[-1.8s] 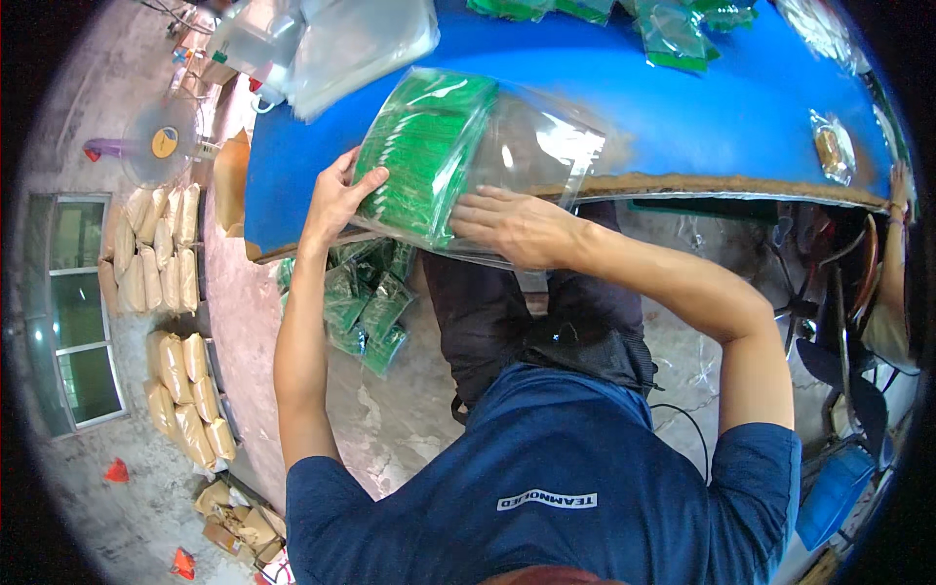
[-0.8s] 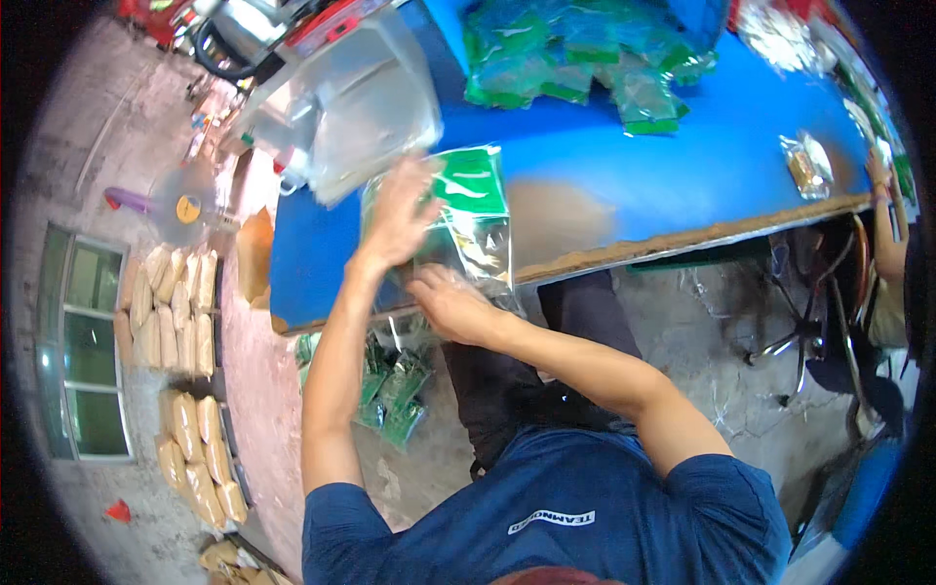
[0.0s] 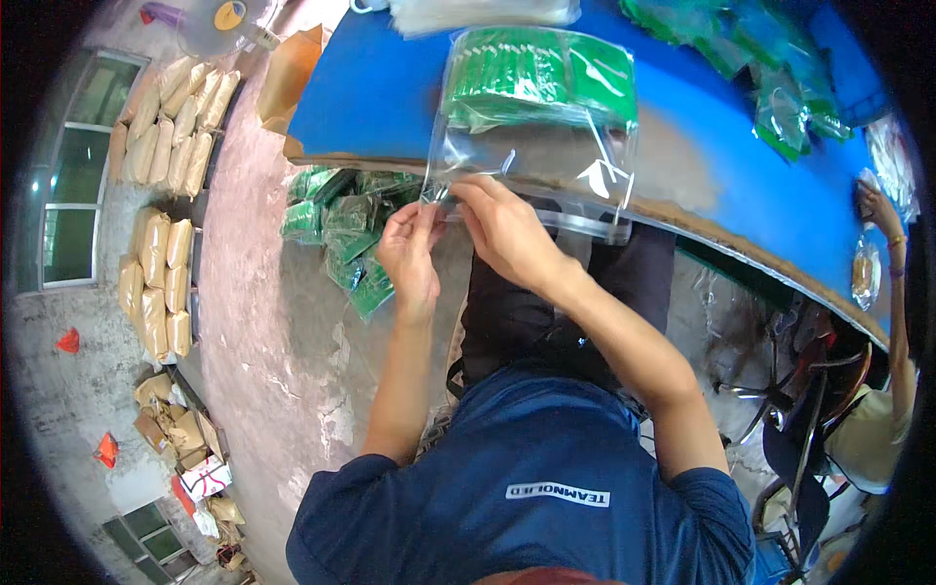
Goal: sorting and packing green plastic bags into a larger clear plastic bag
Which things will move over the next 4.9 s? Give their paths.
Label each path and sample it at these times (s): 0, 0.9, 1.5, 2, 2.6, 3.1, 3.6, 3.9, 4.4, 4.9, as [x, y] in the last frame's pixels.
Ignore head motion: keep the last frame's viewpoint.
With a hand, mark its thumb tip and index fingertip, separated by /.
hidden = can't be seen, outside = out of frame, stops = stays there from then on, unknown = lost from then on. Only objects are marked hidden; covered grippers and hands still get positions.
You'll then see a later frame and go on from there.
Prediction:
clear bag filled with green pouches: [538, 91] [554, 104] [583, 121] [580, 113] [588, 78] [576, 66] [584, 142] [577, 157] [582, 157] [583, 186]
thin clear adhesive backing strip: [534, 218] [729, 286] hidden hidden hidden hidden hidden hidden hidden hidden
left hand: [428, 208]/[420, 204] [507, 82]/[454, 49] [449, 175]/[463, 160] [475, 182]/[484, 172] outside outside [437, 123]/[448, 138] [447, 124]/[450, 157] [507, 88]/[473, 65] [515, 172]/[496, 175]
right hand: [465, 212]/[461, 191] [749, 340]/[748, 345] [686, 241]/[681, 220] [700, 190]/[700, 174] [754, 23]/[744, 21] outside/[709, 2] [700, 162]/[684, 192] [687, 180]/[673, 211] [673, 125]/[699, 114] [663, 120]/[685, 119]

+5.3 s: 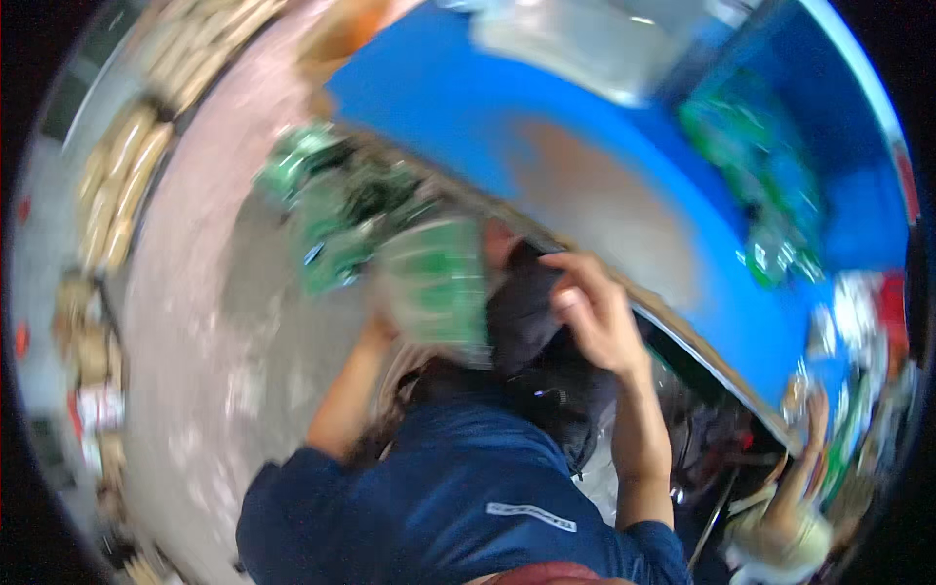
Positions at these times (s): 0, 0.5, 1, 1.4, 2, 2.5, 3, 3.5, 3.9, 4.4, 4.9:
loose heap of green-topped pouches: [760, 168] [760, 168] [727, 151] [741, 175] [719, 206] stops
stack of green-topped pouches: hidden hidden hidden hidden [627, 268] [583, 278] [574, 290] [521, 269] [526, 247] [519, 258] [508, 248]
left hand: [378, 264]/[418, 258] [273, 210]/[301, 212] [395, 175]/[392, 160] [490, 188]/[479, 171] [521, 187]/[521, 179] [574, 294]/[577, 289] [573, 314]/[582, 296] [531, 299]/[534, 278] [526, 270]/[531, 260] [521, 283]/[525, 265] [507, 266]/[514, 250]
right hand: [558, 284]/[551, 258] [759, 154]/[786, 156] [737, 104]/[755, 111] [725, 133]/[764, 130] [744, 146]/[767, 143] [618, 269]/[629, 232] [638, 294]/[641, 287] [553, 255]/[583, 209] [567, 254]/[560, 227] [584, 267]/[604, 232] [582, 277]/[603, 241]

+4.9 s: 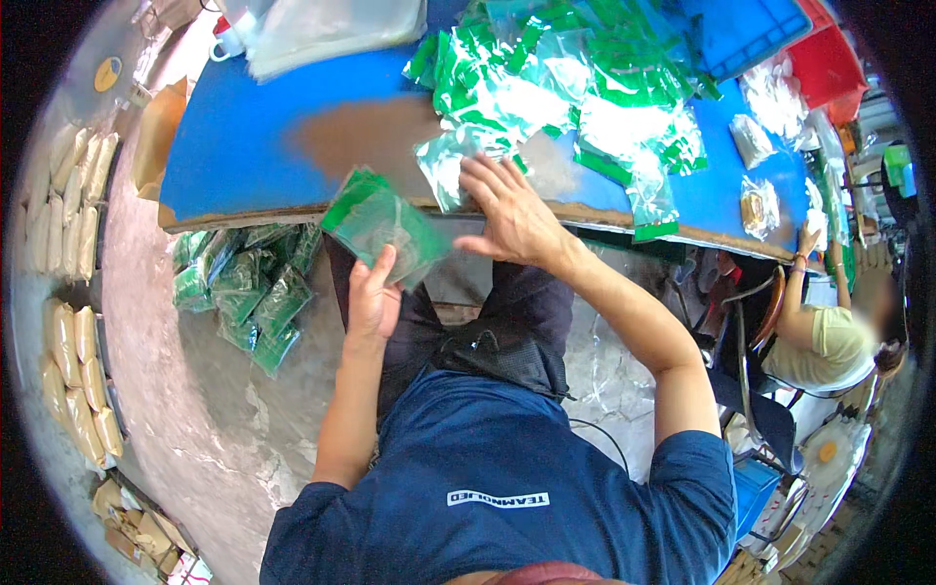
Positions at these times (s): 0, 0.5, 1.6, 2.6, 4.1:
stack of green-topped pouches: [385, 230] [407, 224] [414, 231] [407, 221] [453, 221]
left hand: [389, 247]/[392, 228] [390, 242]/[406, 224] [405, 256]/[412, 234] [404, 247]/[411, 221] [457, 254]/[457, 224]
right hand: [465, 219]/[468, 173] [463, 242]/[438, 232] [502, 211]/[508, 169] [556, 195]/[573, 159] [584, 183]/[632, 162]

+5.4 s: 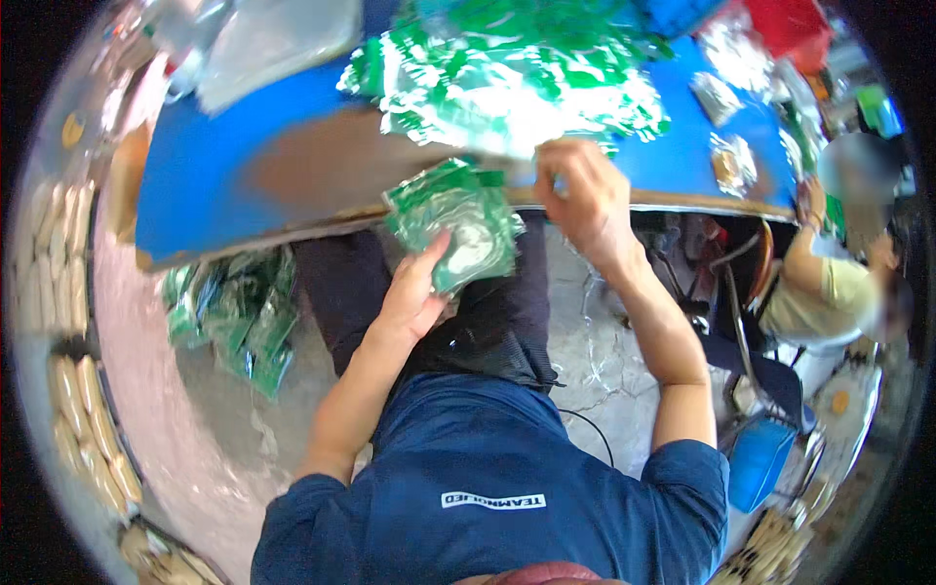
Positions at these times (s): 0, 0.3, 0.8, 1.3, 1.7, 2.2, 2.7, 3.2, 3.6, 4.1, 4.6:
stack of green-topped pouches: [453, 224] [426, 212] [411, 218] [378, 222] [362, 236] [383, 226] [369, 235] [351, 253] [360, 244] [372, 234] [372, 224]
left hand: [440, 234]/[449, 222] [398, 215]/[427, 209] [411, 240]/[419, 216] [387, 251]/[389, 226] [371, 266]/[369, 236] [383, 264]/[383, 234] [372, 274]/[384, 238] [358, 291]/[364, 256] [364, 286]/[367, 252] [374, 280]/[381, 243] [373, 269]/[378, 235]
right hand: [546, 178]/[551, 167] [522, 220]/[511, 207] [463, 255]/[451, 238] [447, 211]/[435, 181] [428, 226]/[423, 207] [430, 142]/[437, 126] [447, 141]/[441, 133] [427, 193]/[416, 150] [447, 194]/[435, 130] [424, 135]/[426, 95] [448, 152]/[446, 114]

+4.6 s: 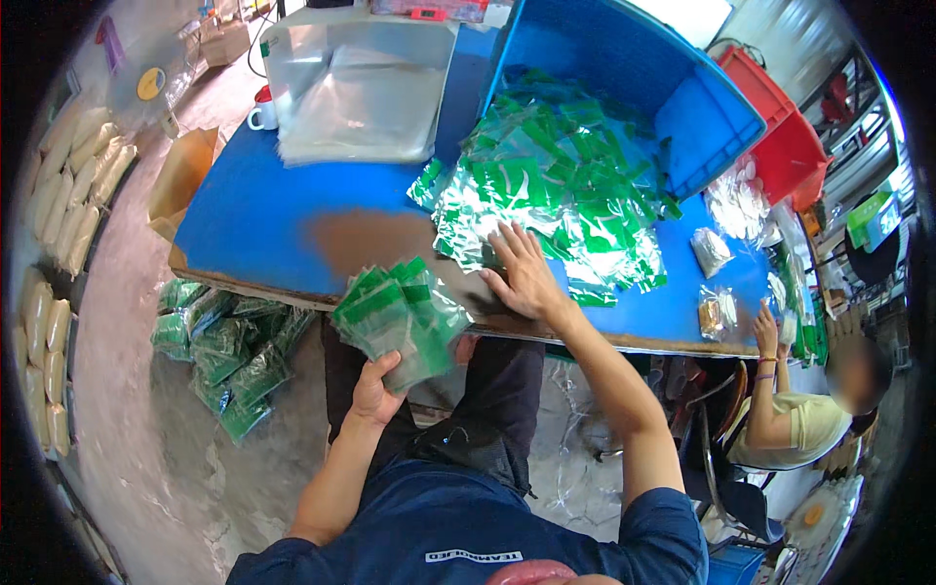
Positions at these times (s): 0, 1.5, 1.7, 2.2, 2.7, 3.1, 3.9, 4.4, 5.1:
stack of green-topped pouches: [401, 322] [383, 329] [384, 335] [391, 332] [382, 344] [376, 330] [386, 330] [409, 225] [407, 244]
left hand: [393, 360]/[401, 333] [379, 369]/[385, 340] [384, 379]/[390, 349] [391, 370]/[391, 340] [373, 385]/[379, 354] [377, 366]/[376, 336] [383, 362]/[385, 334] [408, 293]/[403, 244] [415, 282]/[384, 204]
right hand: [479, 279]/[485, 245] [453, 333]/[452, 295] [467, 337]/[479, 292] [466, 291]/[471, 260] [465, 308]/[449, 285] [455, 307]/[453, 281] [459, 311]/[447, 295] [427, 288]/[475, 208] [408, 290]/[439, 226]

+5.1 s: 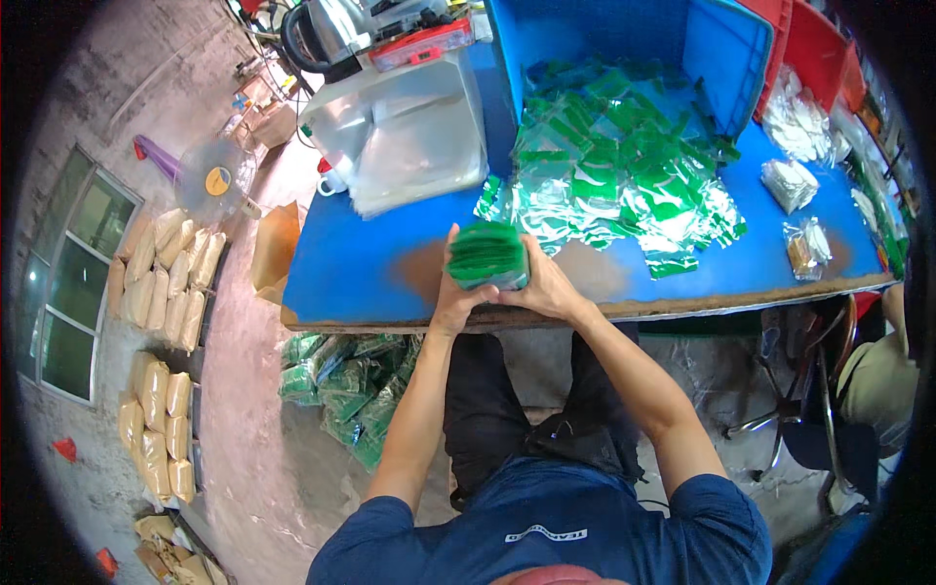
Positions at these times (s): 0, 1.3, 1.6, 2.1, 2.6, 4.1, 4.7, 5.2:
stack of green-topped pouches: [487, 257] [494, 286] [487, 287] [583, 276] [583, 284] [550, 286] [520, 264] [517, 258]
large empty clear plastic bag: hidden hidden hidden [407, 162] [415, 168] [459, 252] [457, 243] [452, 237]
left hand: [500, 290]/[458, 228] [494, 316]/[466, 245] [435, 283]/[453, 261] [446, 186]/[439, 189] [418, 160]/[412, 170] [472, 213]/[464, 218] [493, 225]/[480, 208] [502, 206]/[495, 202]
right hand: [497, 299]/[512, 235] [499, 313]/[498, 245] [482, 308]/[494, 273] [610, 255]/[588, 251] [612, 260]/[592, 261] [542, 263]/[546, 251] [517, 232]/[512, 238] [515, 231]/[513, 237]

